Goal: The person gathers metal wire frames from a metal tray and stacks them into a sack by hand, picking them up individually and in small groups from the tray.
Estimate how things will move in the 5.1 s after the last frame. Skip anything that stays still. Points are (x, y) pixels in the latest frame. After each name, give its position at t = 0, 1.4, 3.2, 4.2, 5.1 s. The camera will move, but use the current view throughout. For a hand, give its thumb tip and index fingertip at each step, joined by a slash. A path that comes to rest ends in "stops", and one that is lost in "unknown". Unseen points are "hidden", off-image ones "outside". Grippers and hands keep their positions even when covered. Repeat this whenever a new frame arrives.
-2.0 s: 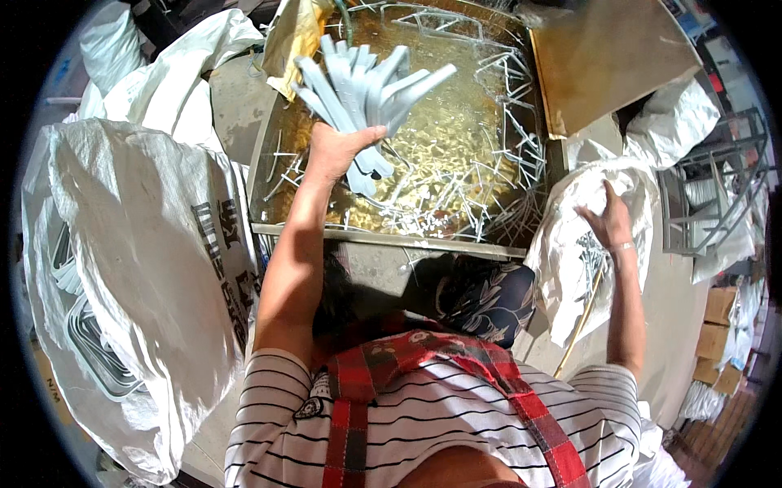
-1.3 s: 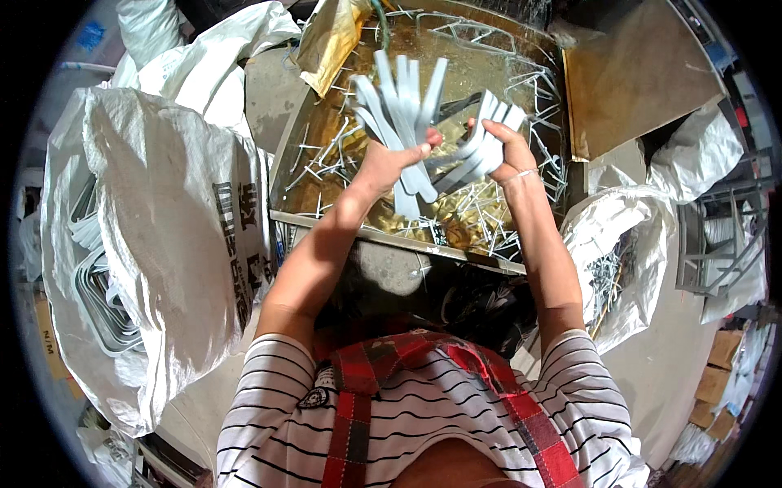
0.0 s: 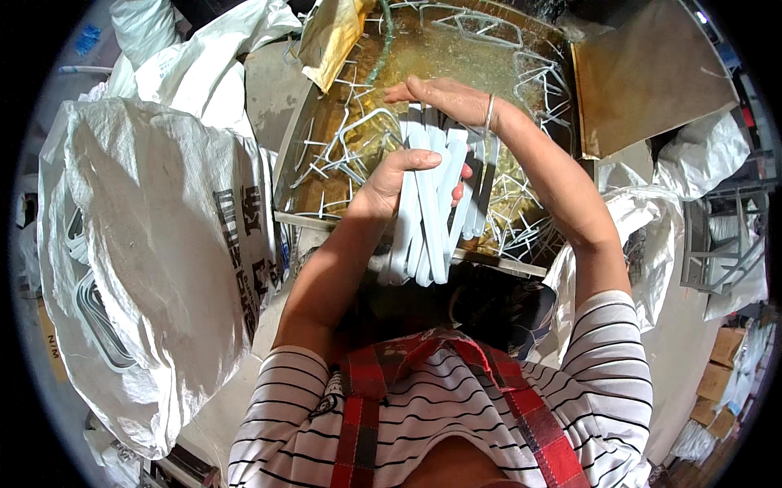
bundle of grey U-shaped frames: (357, 140) (357, 140) (357, 140) (365, 153) (400, 135)

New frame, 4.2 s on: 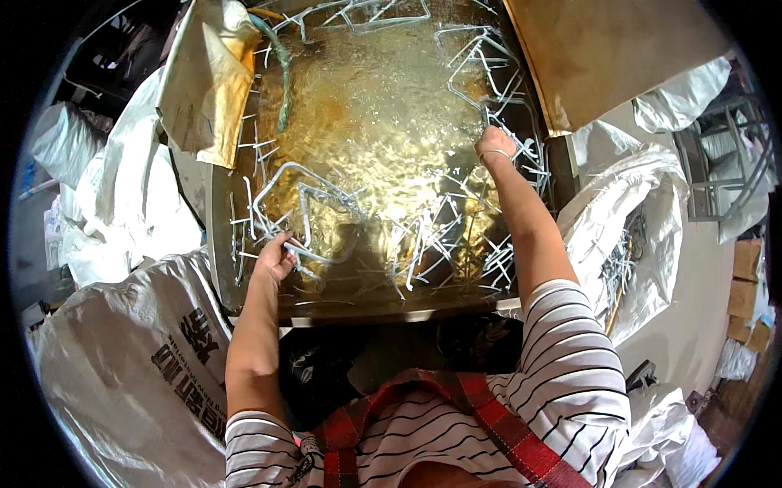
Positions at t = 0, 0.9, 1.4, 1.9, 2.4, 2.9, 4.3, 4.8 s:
bundle of grey U-shaped frames: (299, 213) (313, 200) (299, 215) (314, 222) (310, 239) (333, 223) (321, 223) (313, 233)
single grey U-shaped frame: (479, 71) (477, 64) (466, 76) (356, 200) (393, 186) (364, 207) hidden hidden
left hand: (288, 233)/(288, 236) (311, 192)/(314, 192) (295, 203)/(289, 207) (314, 192)/(318, 199) (303, 196)/(312, 208) (347, 202)/(354, 193) (306, 217)/(306, 215) (296, 202)/(304, 204)
right hand: (485, 141)/(487, 139) (490, 109)/(482, 103) (457, 118)/(464, 113) (351, 158)/(364, 159) (389, 105)/(399, 123) (342, 178)/(353, 184) (325, 213)/(336, 213) (316, 224)/(317, 208)

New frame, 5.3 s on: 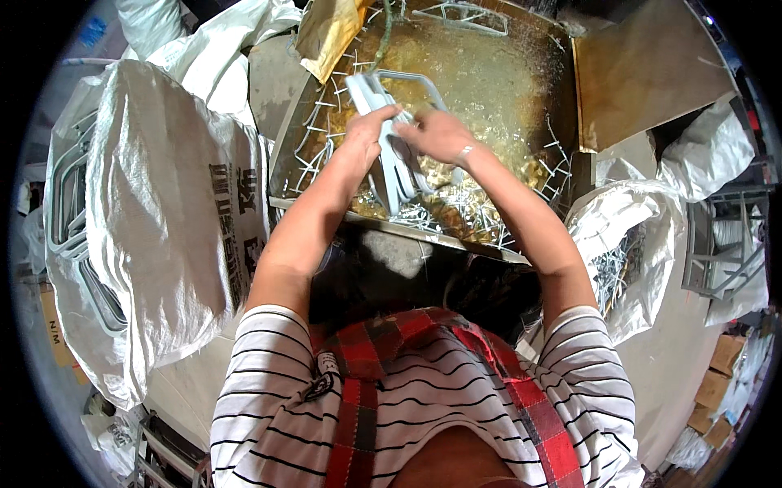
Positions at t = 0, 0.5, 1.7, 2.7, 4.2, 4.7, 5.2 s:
bundle of grey U-shaped frames: (391, 137) (410, 93) (443, 131) (371, 98) (452, 119) (425, 124) (390, 127)
left hand: (398, 108)/(395, 107) (387, 94)/(392, 71) (433, 107)/(449, 109) (336, 77)/(346, 66) (453, 170)/(458, 155) (440, 118)/(445, 110) (361, 79)/(389, 95)
right hand: (400, 132)/(422, 120) (454, 136)/(455, 136) (494, 95)/(467, 71) (449, 162)/(471, 160) (502, 87)/(479, 99) (481, 108)/(479, 103) (446, 152)/(447, 126)

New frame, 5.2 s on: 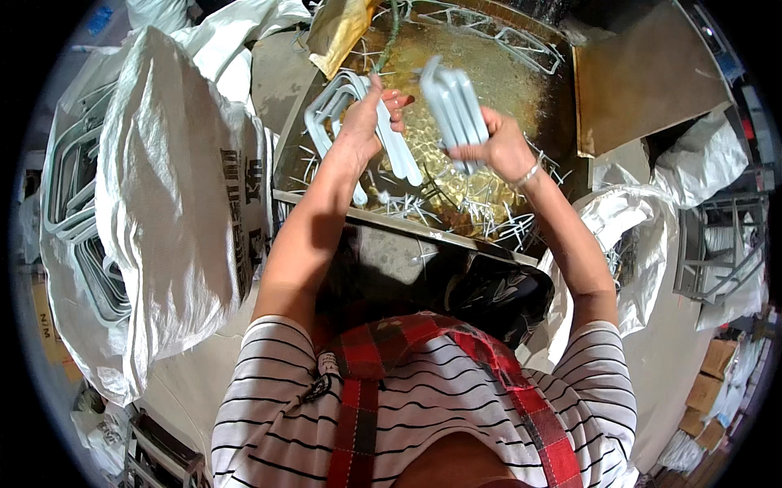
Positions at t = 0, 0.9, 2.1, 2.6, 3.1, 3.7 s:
bundle of grey U-shaped frames: (401, 124) (384, 143) (86, 271) (110, 276) (121, 320) hidden
large white woven sack with black print: (153, 207) (153, 207) (174, 219) (167, 230) (162, 237) (162, 237)
left hand: (375, 77)/(399, 94) (352, 119)/(377, 89) (103, 382)/(94, 387) (83, 383)/(75, 397) (97, 420)/(85, 418) (317, 247)/(332, 223)
right hand: (456, 150)/(457, 126) (424, 143)/(426, 145) (107, 201)/(115, 176) (112, 233)/(102, 192) unknown

